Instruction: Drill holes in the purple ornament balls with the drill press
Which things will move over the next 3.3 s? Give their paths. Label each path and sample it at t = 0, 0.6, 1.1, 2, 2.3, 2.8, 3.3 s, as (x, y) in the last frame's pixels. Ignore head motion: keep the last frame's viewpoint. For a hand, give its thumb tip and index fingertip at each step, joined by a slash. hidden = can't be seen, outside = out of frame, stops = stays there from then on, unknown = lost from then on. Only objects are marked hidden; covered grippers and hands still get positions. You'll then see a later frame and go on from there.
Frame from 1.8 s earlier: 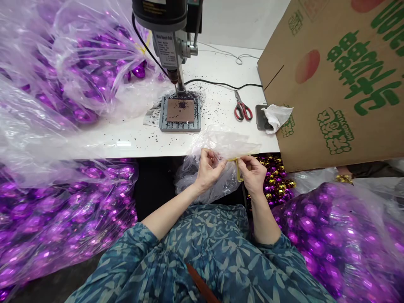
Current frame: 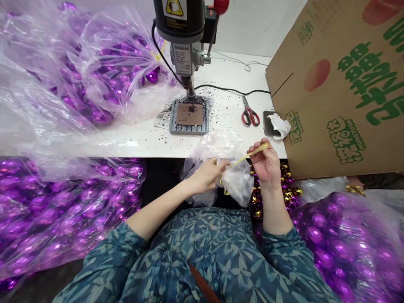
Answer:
yellow plastic tie strip: (240, 160) (244, 150) (256, 164) (228, 169) (233, 177) (256, 115) (258, 93)
empty clear plastic bag: (218, 168) (223, 165) (219, 170) (214, 173) (208, 176) (214, 185) (206, 176)
left hand: (216, 180)/(231, 170) (227, 156)/(218, 148) (232, 174)/(232, 172) (227, 169)/(223, 168) (217, 191)/(217, 189) (214, 203)/(217, 198) (206, 179)/(202, 171)
right hand: (258, 139)/(249, 139) (289, 139)/(277, 140) (312, 142)/(303, 138) (225, 169)/(229, 163) (238, 160)/(242, 158) (283, 89)/(277, 96) (218, 162)/(217, 148)

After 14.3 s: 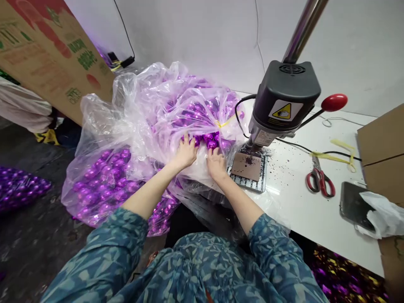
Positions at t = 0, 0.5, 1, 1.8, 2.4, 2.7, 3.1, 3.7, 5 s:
empty clear plastic bag: (218, 212) (218, 212) (218, 212) (218, 212) (218, 212) (235, 217) (225, 219) (237, 230) (242, 232)
purple ornament ball: hidden hidden (215, 143) (238, 162) (244, 162) (245, 163) stops
left hand: (195, 147)/(193, 140) (212, 148)/(213, 137) (215, 140)/(220, 137) (239, 160)/(236, 156) (246, 169)/(244, 157) stops
right hand: (201, 161)/(208, 154) (205, 148)/(213, 141) (294, 158)/(285, 151) unknown

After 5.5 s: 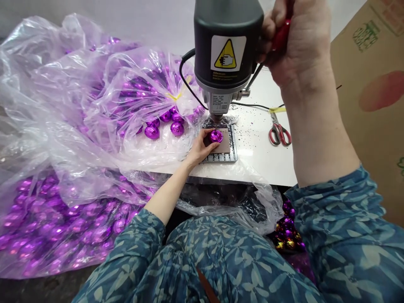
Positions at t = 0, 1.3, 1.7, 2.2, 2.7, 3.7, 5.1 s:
purple ornament ball: (216, 136) (215, 136) (216, 136) (214, 137) (213, 193) hidden hidden
purple ornament ball: (177, 128) (177, 128) (177, 128) (177, 128) (177, 128) (204, 134) (215, 136)
drill press lever with red knob: (273, 44) (264, 111) (263, 117) (272, 73) (270, 74) (273, 67) (274, 83)
left hand: (219, 143)/(214, 130) (220, 144)/(214, 131) (220, 144)/(214, 131) (219, 142)/(211, 131) (209, 181)/(211, 170) (201, 130)/(199, 127) (220, 143)/(213, 131)
right hand: outside/(280, 21) (260, 100)/(267, 128) (255, 118)/(256, 134) outside/(280, 59) (286, 6)/(286, 53) outside/(280, 57) (291, 31)/(265, 82)

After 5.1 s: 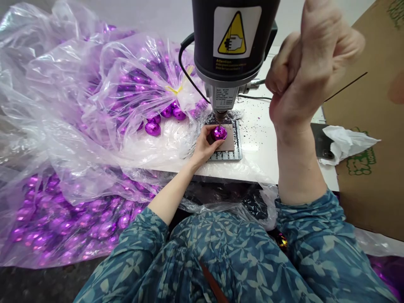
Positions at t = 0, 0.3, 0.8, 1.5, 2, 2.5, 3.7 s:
drill press lever with red knob: (290, 72) (283, 94) (278, 105) (275, 108) (271, 112) (288, 69) (268, 117)
right hand: outside/(279, 72) (316, 54)/(283, 110) (281, 86)/(273, 121) (275, 98)/(269, 126) (265, 105)/(265, 126) unknown

